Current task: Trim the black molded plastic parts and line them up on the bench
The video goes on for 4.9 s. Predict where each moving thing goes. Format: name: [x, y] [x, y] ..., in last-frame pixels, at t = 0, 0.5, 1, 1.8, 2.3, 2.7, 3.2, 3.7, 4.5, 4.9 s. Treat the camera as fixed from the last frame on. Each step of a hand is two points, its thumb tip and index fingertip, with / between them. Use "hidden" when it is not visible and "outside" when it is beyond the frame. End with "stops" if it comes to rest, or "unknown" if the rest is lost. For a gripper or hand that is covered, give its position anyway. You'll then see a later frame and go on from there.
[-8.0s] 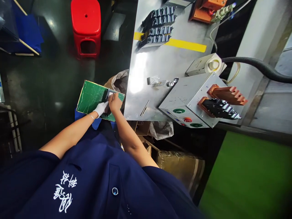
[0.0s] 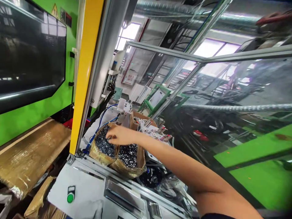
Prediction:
handful of metal nuts: hidden hidden hidden [146, 182] [149, 181] [146, 181] [145, 180] [145, 180] [145, 181] [140, 174]
right hand: [110, 139]/[106, 138] [108, 153]/[103, 149] [105, 144]/[103, 143] [145, 180]/[138, 178] [149, 177]/[144, 174] [176, 147]/[170, 146] [172, 148]/[168, 147] [172, 147]/[169, 147] [171, 138]/[169, 134] [161, 134]/[159, 130]

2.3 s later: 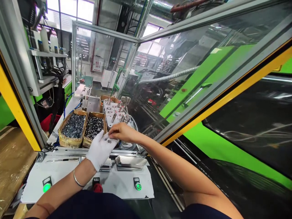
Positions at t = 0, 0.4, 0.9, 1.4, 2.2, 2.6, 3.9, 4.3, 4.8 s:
handful of metal nuts: [109, 141] [107, 142] [107, 142] [107, 142] [107, 143] [103, 139] hidden hidden hidden
left hand: [105, 131]/[111, 130] [105, 134]/[109, 133] [106, 135]/[109, 134] [106, 136]/[110, 134] [110, 141]/[110, 134] [104, 136]/[105, 131] [84, 120]/[82, 115] [82, 123]/[77, 115] [79, 124]/[72, 116]
right hand: [110, 138]/[107, 138] [127, 112]/[123, 113] [125, 114]/[123, 114] [125, 113]/[125, 114] [125, 107]/[124, 105] [120, 106]/[119, 104] [109, 102]/[107, 103] [114, 101]/[112, 102] [121, 100]/[119, 99]

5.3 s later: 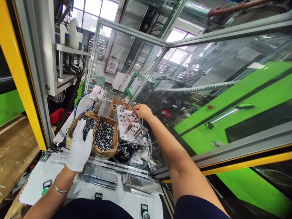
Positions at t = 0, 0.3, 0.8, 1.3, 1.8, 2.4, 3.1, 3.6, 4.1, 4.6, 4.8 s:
left hand: [91, 131]/[86, 120] [92, 132]/[87, 121] [90, 130]/[85, 120] [95, 130]/[96, 122] [100, 126]/[106, 126] [106, 131]/[107, 128] [103, 126]/[108, 127] [101, 123]/[107, 123] [102, 124]/[107, 125] [107, 128]/[109, 125] [106, 129]/[106, 125]
right hand: [137, 111]/[133, 110] [133, 111]/[127, 106] [104, 137]/[102, 132] [101, 148]/[98, 145] [107, 133]/[103, 134] [126, 111]/[125, 113] [126, 115]/[123, 114] [108, 130]/[106, 131] [122, 109]/[120, 112] [114, 120]/[112, 122] [123, 110]/[122, 111]

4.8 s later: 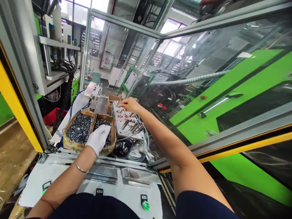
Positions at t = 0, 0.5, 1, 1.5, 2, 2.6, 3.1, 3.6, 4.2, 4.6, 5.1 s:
left hand: [104, 126]/[103, 122] [106, 124]/[106, 123] [105, 126]/[105, 125] [104, 127]/[106, 127] [103, 128]/[106, 127] [108, 132]/[110, 130] [107, 131]/[109, 131] [109, 129]/[108, 127] [107, 127]/[108, 126] [107, 123]/[110, 128] [108, 124]/[107, 127]
right hand: [120, 106]/[119, 107] [126, 108]/[123, 109] [123, 108]/[121, 108] [126, 108]/[123, 108] [125, 109]/[122, 106] [118, 172]/[120, 171] [119, 171]/[118, 174] unknown

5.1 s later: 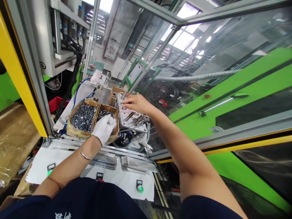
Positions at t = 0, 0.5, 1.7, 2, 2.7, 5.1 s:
left hand: [113, 114]/[112, 117] [112, 113]/[114, 117] [113, 116]/[115, 116] [114, 111]/[115, 120] [111, 124]/[113, 112] outside
right hand: [122, 108]/[120, 108] [129, 108]/[126, 109] [137, 112]/[134, 112] [136, 111]/[135, 111] [136, 116]/[136, 117] unknown

